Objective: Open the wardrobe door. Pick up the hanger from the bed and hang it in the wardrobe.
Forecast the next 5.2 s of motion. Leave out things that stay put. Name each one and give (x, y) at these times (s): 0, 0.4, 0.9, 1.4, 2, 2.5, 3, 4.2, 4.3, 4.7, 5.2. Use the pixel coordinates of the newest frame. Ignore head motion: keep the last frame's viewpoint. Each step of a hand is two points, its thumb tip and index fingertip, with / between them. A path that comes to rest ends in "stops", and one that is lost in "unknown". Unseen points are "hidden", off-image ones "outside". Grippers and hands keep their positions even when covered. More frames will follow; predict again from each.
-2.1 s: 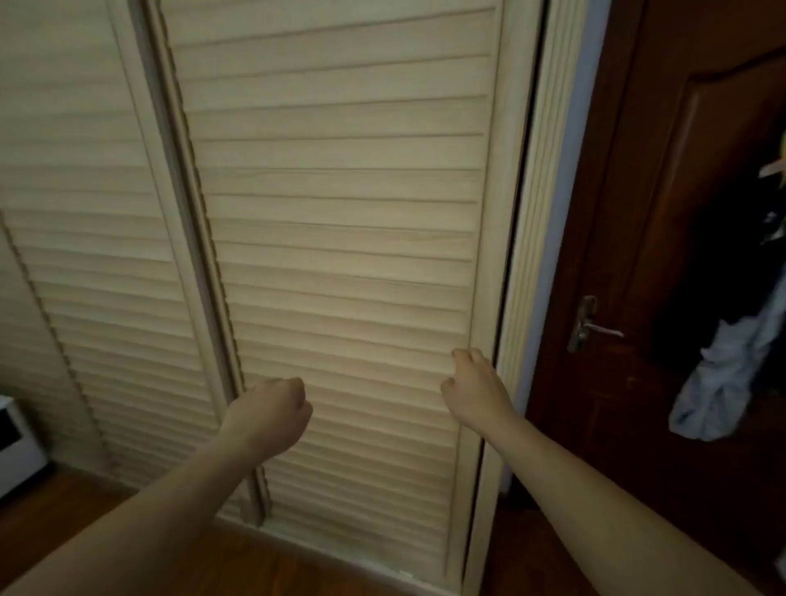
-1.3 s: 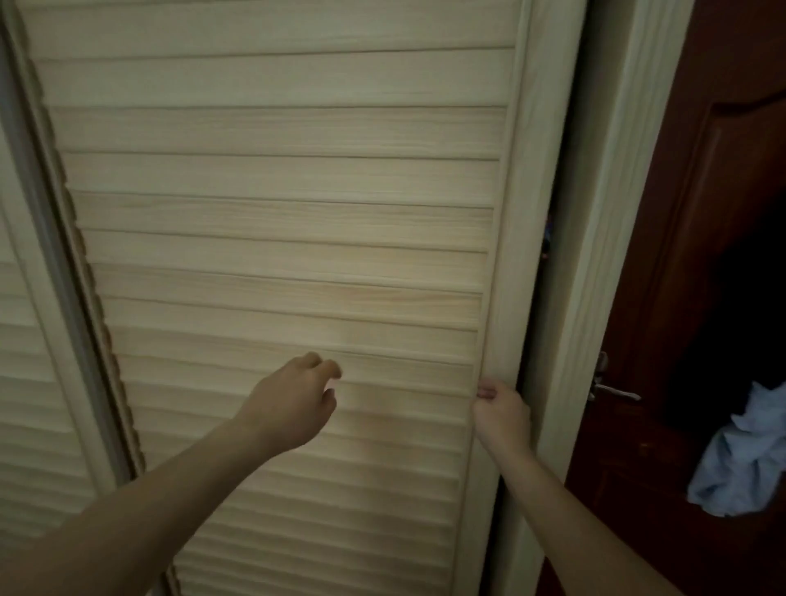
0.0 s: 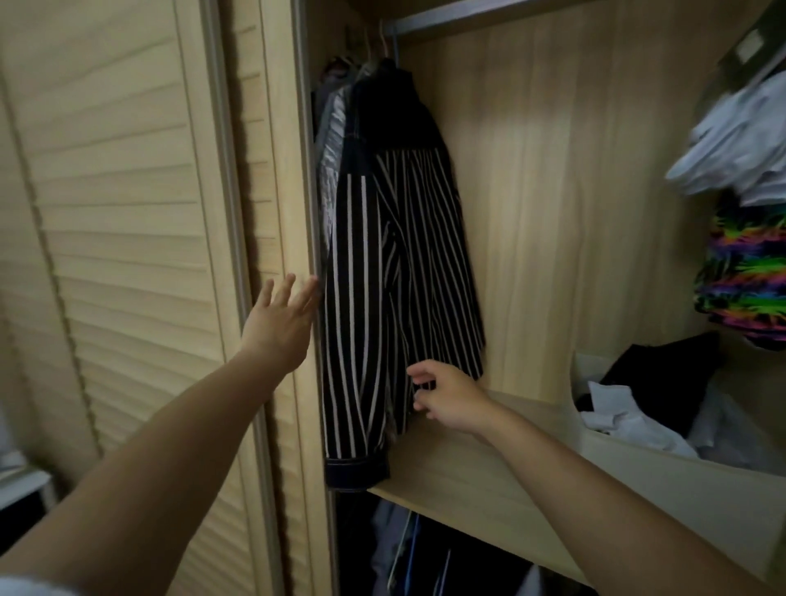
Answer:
louvered sliding wardrobe door: (282, 295) (284, 302) outside stops
left hand: (303, 326)/(323, 283) (303, 337)/(321, 290) (326, 500)/(315, 491) unknown
right hand: (417, 391)/(406, 370) (430, 396)/(419, 374) (453, 472)/(436, 461) unknown

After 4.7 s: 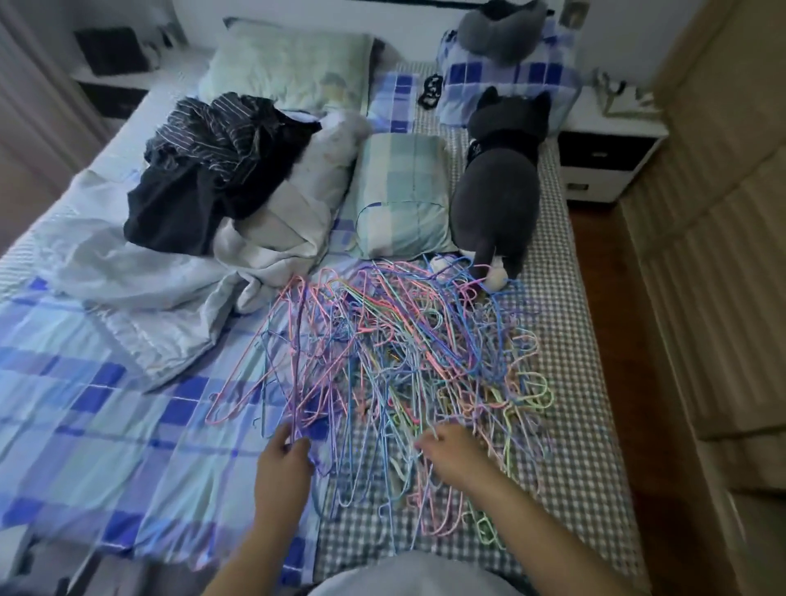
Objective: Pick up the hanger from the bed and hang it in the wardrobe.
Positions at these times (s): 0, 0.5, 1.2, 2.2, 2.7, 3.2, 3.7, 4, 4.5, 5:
purple hanger: (298, 369) (315, 367) (320, 341) (250, 366) (206, 412) (324, 299) outside hidden hidden hidden
pale blue hanger: (420, 387) (421, 383) (516, 312) (352, 380) (340, 391) (474, 334) outside hidden hidden hidden
left hand: (304, 444)/(305, 427) (364, 449)/(352, 451) (329, 403)/(309, 396) (238, 440)/(241, 445) (200, 479)/(203, 507) (324, 370)/(323, 373) outside unknown
right hand: (421, 439)/(415, 443) (441, 445)/(413, 426) (503, 407)/(485, 386) (380, 408)/(357, 406) (364, 408)/(341, 419) (474, 396)/(453, 401) unknown

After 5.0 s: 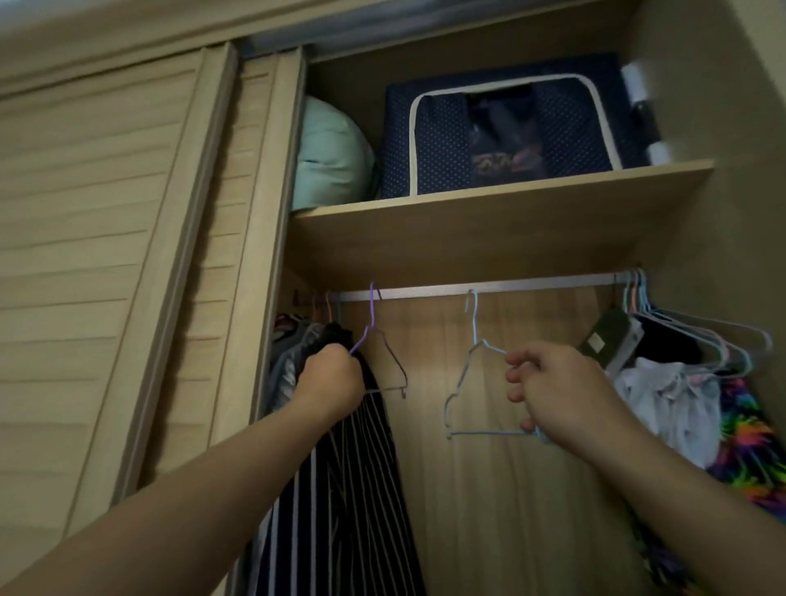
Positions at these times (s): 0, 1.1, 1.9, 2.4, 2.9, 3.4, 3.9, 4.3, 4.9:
purple hanger: (371, 362) (368, 346) (353, 361) (353, 361) hidden hidden hidden hidden hidden
pale blue hanger: (485, 393) (383, 348) (359, 363) (359, 363) hidden hidden hidden hidden hidden
left hand: (352, 375)/(352, 385) (357, 360)/(356, 366) (323, 391)/(314, 389) outside unknown
right hand: (522, 365)/(499, 356) (384, 350)/(383, 349) (393, 401)/(410, 396) outside unknown

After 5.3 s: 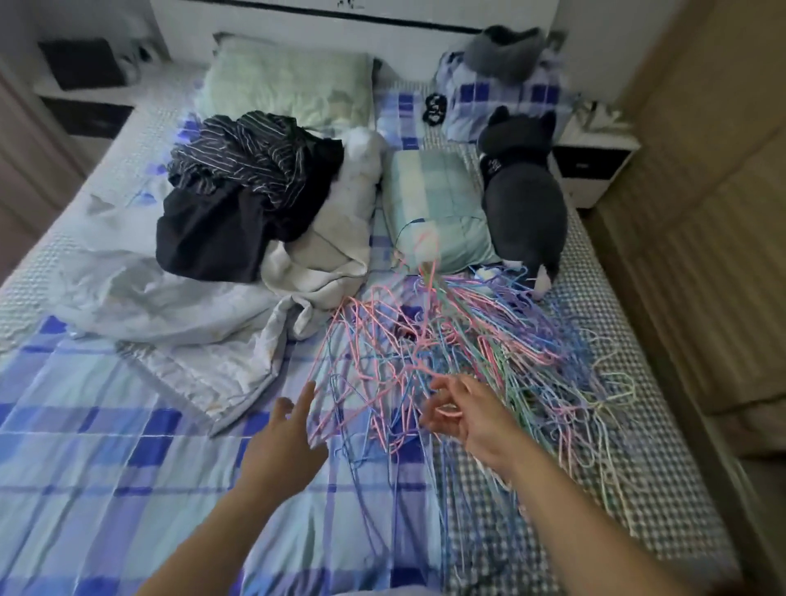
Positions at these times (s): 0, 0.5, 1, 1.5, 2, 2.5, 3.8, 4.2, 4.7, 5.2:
pink hanger: (399, 356) (357, 392) (221, 466) (273, 396) (278, 369) (476, 294) hidden hidden hidden hidden
lavender-blue hanger: hidden hidden (388, 488) (446, 410) (463, 327) (646, 363) hidden hidden hidden hidden
left hand: (325, 442)/(308, 380) (297, 478)/(281, 457) (245, 567)/(237, 593) (302, 490)/(297, 497) (315, 458)/(316, 458) (494, 374)/(489, 379) unknown
right hand: (450, 377)/(431, 388) (432, 392)/(413, 409) (409, 568)/(413, 549) (455, 465)/(454, 495) (482, 403)/(463, 399) (688, 441)/(662, 442) unknown

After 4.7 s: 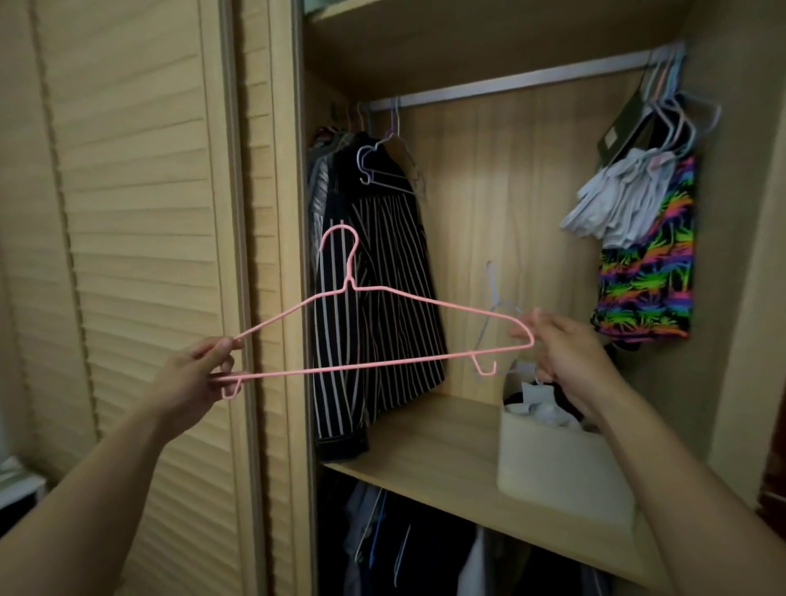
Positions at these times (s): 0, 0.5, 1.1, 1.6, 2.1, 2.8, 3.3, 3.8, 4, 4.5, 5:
pink hanger: (362, 329) (393, 324) (460, 317) (428, 200) (413, 142) (397, 154) (387, 160) (389, 166) (389, 166) (389, 166) hidden
lavender-blue hanger: (501, 342) (426, 359) (510, 313) (504, 246) (455, 150) (421, 144) (390, 161) (394, 168) (394, 168) (394, 168) hidden
left hand: (229, 343)/(242, 347) (250, 353)/(262, 365) (480, 325)/(496, 336) unknown
right hand: (539, 306)/(518, 324) (551, 280)/(547, 318) (482, 325)/(478, 370) (525, 232)/(503, 240) (478, 142)/(465, 141) (436, 127)/(430, 123) (378, 152)/(381, 146) (405, 171)/(417, 174) (399, 209)/(406, 208) (178, 444)/(192, 418) unknown

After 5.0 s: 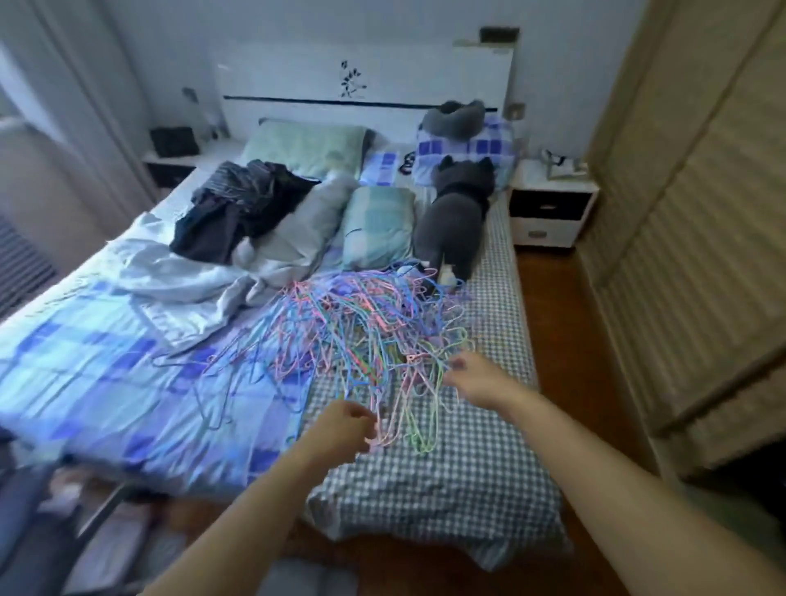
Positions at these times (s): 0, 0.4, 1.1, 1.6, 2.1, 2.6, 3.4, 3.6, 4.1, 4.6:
dark purple hanger: (211, 375) (211, 375) (211, 375) (211, 375) (220, 369) (219, 333) (431, 291) (545, 356) outside hidden
bright blue hanger: hidden (318, 387) (318, 387) (320, 395) (322, 349) (301, 315) (516, 294) (684, 455) outside hidden
left hand: (363, 430)/(375, 432) (291, 430)/(295, 430) (271, 427)/(276, 431) (196, 437)/(201, 434) (205, 397)/(210, 398) (201, 368)/(208, 368) (398, 295)/(412, 319) (500, 386)/(513, 407) outside unknown
right hand: (443, 375)/(448, 374) (392, 395)/(387, 401) (348, 400)/(346, 408) (314, 436)/(312, 439) (328, 394)/(320, 395) (308, 356)/(299, 361) (509, 361)/(505, 354) (670, 516)/(680, 498) outside unknown

